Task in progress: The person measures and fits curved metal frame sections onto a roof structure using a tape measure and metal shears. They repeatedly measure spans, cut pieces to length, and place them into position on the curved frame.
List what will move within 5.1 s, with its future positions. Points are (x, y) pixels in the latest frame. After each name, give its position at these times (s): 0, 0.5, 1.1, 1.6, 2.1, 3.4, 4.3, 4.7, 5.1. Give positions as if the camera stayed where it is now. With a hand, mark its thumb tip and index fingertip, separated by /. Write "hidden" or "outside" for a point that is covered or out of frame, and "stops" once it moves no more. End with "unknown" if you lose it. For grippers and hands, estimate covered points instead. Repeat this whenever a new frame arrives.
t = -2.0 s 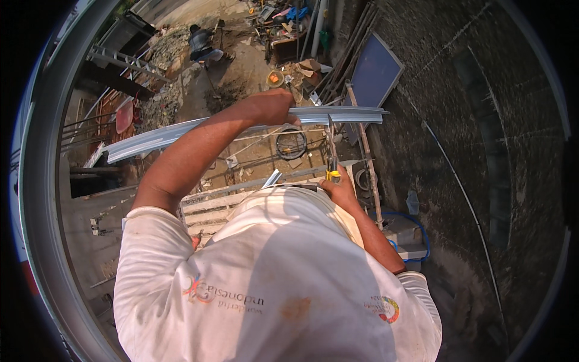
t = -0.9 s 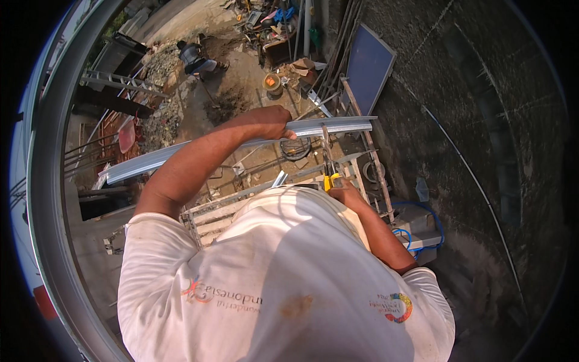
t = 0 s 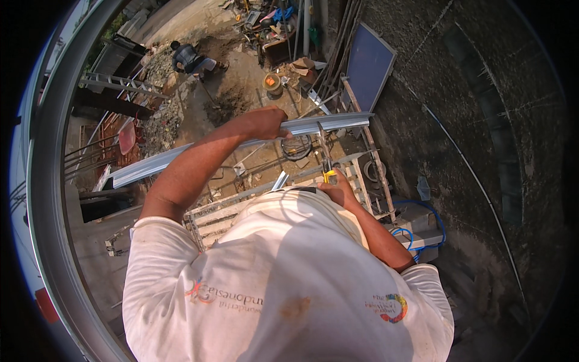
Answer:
long silver metal channel: (242, 135) (251, 119) (248, 115) (249, 121) (245, 126) (248, 122) (247, 130) stops
yellow-handled metal shears: (327, 162) (326, 154) (338, 152) (336, 151) (336, 152) (338, 152) (335, 157) stops
left hand: (290, 137)/(281, 124) (290, 120)/(282, 109) (288, 112)/(275, 104) (289, 117)/(279, 111) (288, 123)/(285, 109) (277, 116)/(289, 105) (275, 133)/(291, 111) stops
right hand: (317, 186)/(334, 167) (322, 182)/(332, 161) (337, 187)/(342, 158) (336, 186)/(341, 156) (335, 187)/(343, 161) (333, 183)/(339, 160) (330, 185)/(332, 167) stops

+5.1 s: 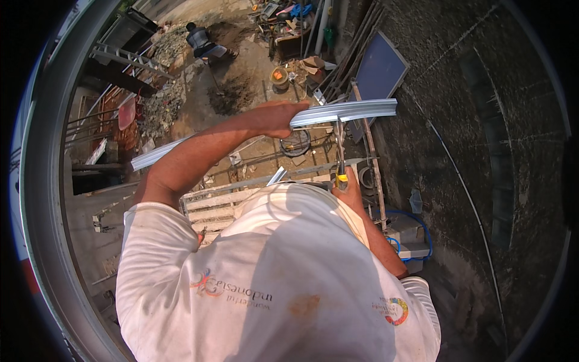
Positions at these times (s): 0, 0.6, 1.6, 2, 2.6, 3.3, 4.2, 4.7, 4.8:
long silver metal channel: (260, 123) (255, 127) (259, 126) (257, 129) (264, 124) (280, 124) (267, 108) (262, 112) (259, 119)
yellow-handled metal shears: (341, 160) (339, 162) (340, 162) (343, 163) (345, 161) (343, 160) (340, 150) (401, 142) (399, 144)
left hand: (287, 127)/(306, 107) (285, 132)/(302, 117) (286, 132)/(302, 118) (289, 135)/(305, 119) (290, 131)/(306, 114) (289, 133)/(303, 103) (288, 118)/(291, 94) (275, 124)/(276, 99) (269, 130)/(269, 107)
right hand: (333, 185)/(339, 172) (331, 190)/(336, 171) (330, 187)/(335, 171) (334, 184)/(342, 172) (335, 189)/(342, 168) (342, 187)/(351, 156) (339, 178)/(347, 148) (386, 152)/(396, 145) (387, 157)/(393, 150)

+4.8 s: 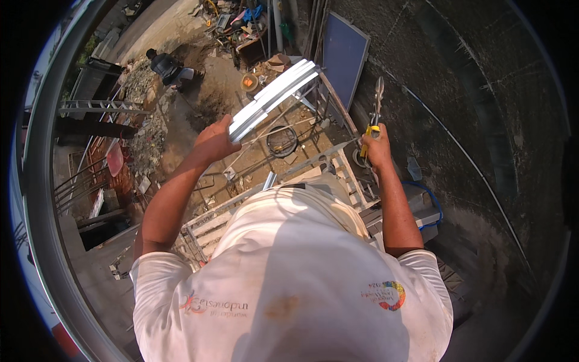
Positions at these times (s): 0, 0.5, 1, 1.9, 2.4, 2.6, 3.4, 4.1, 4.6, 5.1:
long silver metal channel: (226, 138) (248, 199) (278, 213) (250, 238) (237, 243) (238, 243) (253, 223) (251, 220) (258, 198) (245, 193)
yellow-handled metal shears: (375, 121) (332, 191) (311, 196) (226, 220) stops
left hand: (238, 146)/(232, 124) (255, 203)/(251, 189) (283, 210)/(290, 204) (247, 228)/(245, 235) (240, 229)/(234, 228) (244, 232)/(238, 228) (260, 220)/(252, 217) (274, 191)/(269, 200) (273, 184)/(266, 189) (269, 177)/(257, 181)
right hand: (364, 138)/(369, 130) (329, 200)/(327, 191) (304, 200)/(297, 200) (340, 178)/(334, 177) (347, 177)/(343, 177) (348, 176)/(344, 175) (270, 168)/(270, 153) (267, 181)/(266, 177) (281, 130)/(282, 132) (256, 142)/(258, 141)

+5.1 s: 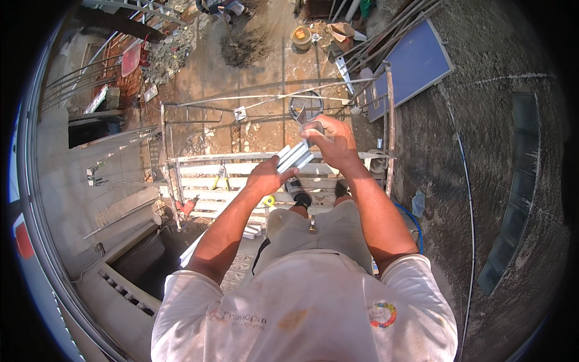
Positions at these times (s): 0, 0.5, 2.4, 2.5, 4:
long silver metal channel: (262, 181) (233, 194) (302, 162) (303, 165) (516, 175)
left hand: (295, 170)/(278, 164) (298, 172)/(289, 156) (351, 147)/(342, 131) (361, 147)/(352, 130) (437, 195)/(481, 149)
right hand: (304, 135)/(307, 132) (294, 167)/(294, 162) (308, 182)/(323, 155) (302, 183)/(319, 155) (497, 163)/(491, 148)

